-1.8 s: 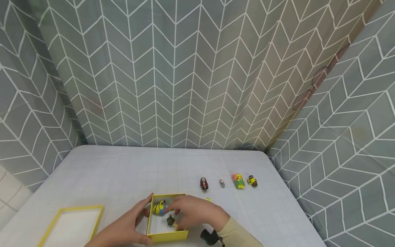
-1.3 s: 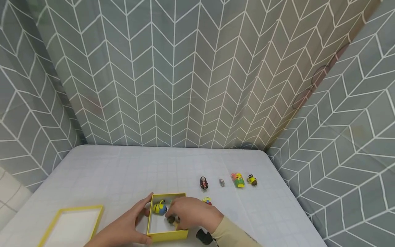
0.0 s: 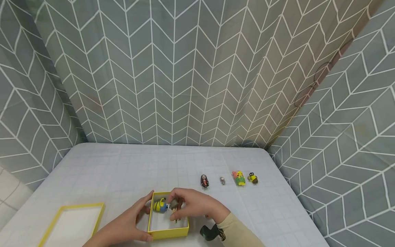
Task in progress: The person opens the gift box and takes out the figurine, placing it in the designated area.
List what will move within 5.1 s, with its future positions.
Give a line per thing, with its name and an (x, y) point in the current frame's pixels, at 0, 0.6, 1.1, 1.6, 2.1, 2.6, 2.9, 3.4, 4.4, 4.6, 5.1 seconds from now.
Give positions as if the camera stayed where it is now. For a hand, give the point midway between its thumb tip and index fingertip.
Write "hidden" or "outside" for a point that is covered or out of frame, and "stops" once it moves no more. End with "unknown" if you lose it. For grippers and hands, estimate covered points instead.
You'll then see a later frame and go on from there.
boar-headed figurine with green pants: (175, 209) (176, 206) (187, 192) (198, 190) (211, 190) (223, 193) (227, 192) (230, 198) (230, 200) stops
right hand: (167, 213) (170, 204) (184, 188) (195, 185) (209, 189) (222, 191) (227, 191) (230, 196) (229, 201) (230, 200) (232, 197)

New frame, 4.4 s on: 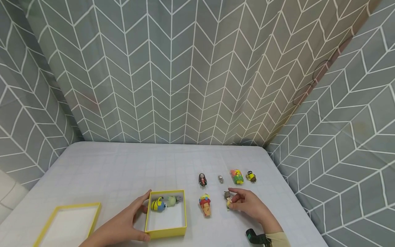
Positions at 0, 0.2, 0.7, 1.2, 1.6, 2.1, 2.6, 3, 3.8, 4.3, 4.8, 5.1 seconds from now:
yellow minion figurine in blue overalls: (159, 204) (159, 204) (159, 204) (159, 204) (159, 204) (159, 204) (159, 204) (157, 208) (156, 213) (157, 212) (168, 196) (180, 188)
right hand: (227, 200) (228, 199) (230, 196) (226, 184) (201, 184) (171, 191) (158, 207) (157, 210) (152, 218) (149, 217) (162, 198) (176, 190)

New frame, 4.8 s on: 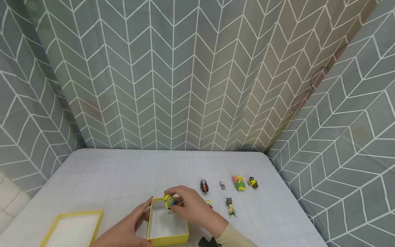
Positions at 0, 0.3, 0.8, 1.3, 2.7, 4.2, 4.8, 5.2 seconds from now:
yellow minion figurine in blue overalls: (170, 202) (182, 194) (203, 195) (223, 193) (247, 200) stops
right hand: (164, 203) (178, 195) (200, 196) (222, 194) (246, 203) (248, 197) (221, 188) (184, 193)

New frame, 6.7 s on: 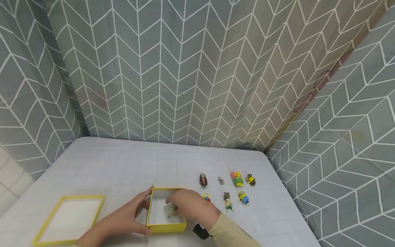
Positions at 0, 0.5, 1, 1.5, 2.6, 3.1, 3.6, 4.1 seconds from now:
pale green and gray figurine: (171, 210) (170, 210) (176, 192) (199, 179) (243, 181) (257, 188) (258, 197) hidden
right hand: (171, 210) (167, 214) (170, 195) (193, 181) (244, 181) (259, 189) (260, 198) unknown

